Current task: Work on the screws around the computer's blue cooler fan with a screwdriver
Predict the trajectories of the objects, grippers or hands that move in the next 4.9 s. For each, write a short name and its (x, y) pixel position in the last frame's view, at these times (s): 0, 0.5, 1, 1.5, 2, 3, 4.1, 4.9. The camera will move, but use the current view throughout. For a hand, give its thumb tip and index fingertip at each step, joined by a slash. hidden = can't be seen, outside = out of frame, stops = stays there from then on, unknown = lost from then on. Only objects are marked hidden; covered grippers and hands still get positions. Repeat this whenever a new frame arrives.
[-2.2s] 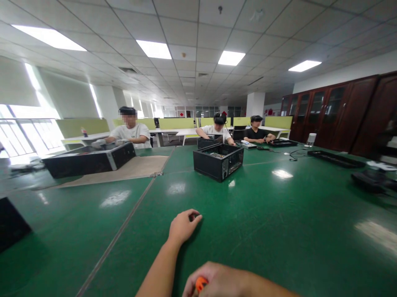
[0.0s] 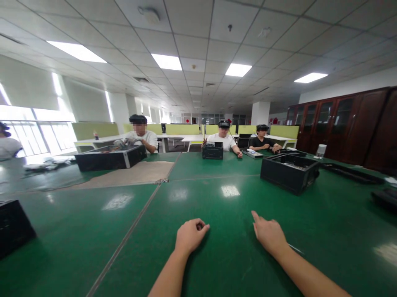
orange and black screwdriver: (287, 244) (289, 246) (263, 227) (310, 201) (273, 230) (284, 235) (238, 268) (255, 281)
open black computer case with blue fan: (213, 150) (213, 150) (241, 181) (247, 203) (252, 291) (252, 291) outside outside
blue cooler fan: hidden hidden hidden (233, 193) (236, 261) (239, 261) (221, 269) (221, 269)
left hand: (208, 225)/(205, 230) (209, 223)/(206, 226) (234, 195)/(231, 180) (243, 210)/(229, 208) (221, 292)/(233, 280) (227, 276)/(230, 279) (203, 233)/(193, 262) (198, 253)/(195, 267)
right hand: (261, 221)/(255, 211) (259, 225)/(256, 216) (261, 229)/(259, 223) (330, 194)/(320, 183) (277, 224)/(262, 214) (291, 230)/(276, 220) (246, 267)/(229, 261) outside

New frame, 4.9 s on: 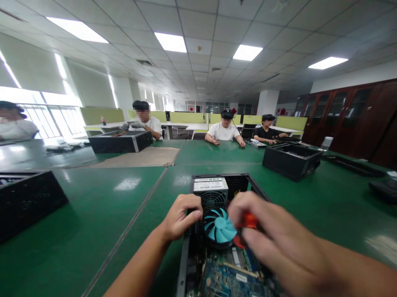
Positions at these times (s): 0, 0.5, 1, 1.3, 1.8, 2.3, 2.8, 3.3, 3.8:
orange and black screwdriver: (247, 227) hidden hidden hidden (222, 231) (223, 231) (221, 231) stops
open black computer case with blue fan: (230, 243) (238, 206) (241, 188) (231, 140) stops

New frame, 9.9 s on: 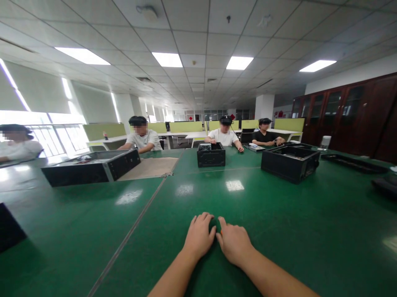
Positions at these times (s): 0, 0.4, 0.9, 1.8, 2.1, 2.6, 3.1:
left hand: (213, 227)/(215, 219) (213, 227)/(217, 222) stops
right hand: (220, 234)/(220, 219) (220, 235)/(219, 222) (220, 235)/(219, 223) stops

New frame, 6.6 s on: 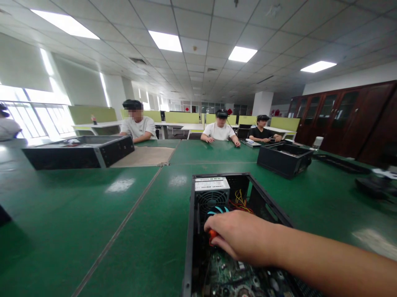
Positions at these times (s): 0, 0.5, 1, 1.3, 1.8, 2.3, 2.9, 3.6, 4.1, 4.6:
orange and black screwdriver: (212, 237) (244, 226) (264, 219) (264, 219) (225, 229) stops
open black computer case with blue fan: (239, 239) (239, 239) (216, 165) (222, 137) stops

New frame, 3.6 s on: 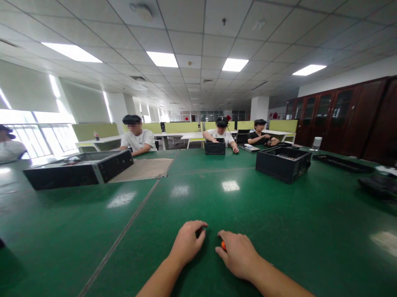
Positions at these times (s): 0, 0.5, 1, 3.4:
orange and black screwdriver: (223, 245) (224, 245) (223, 245) (234, 237)
right hand: (219, 248)/(217, 237) (219, 250)/(217, 238) (219, 249)/(217, 235) (237, 235)/(226, 231)

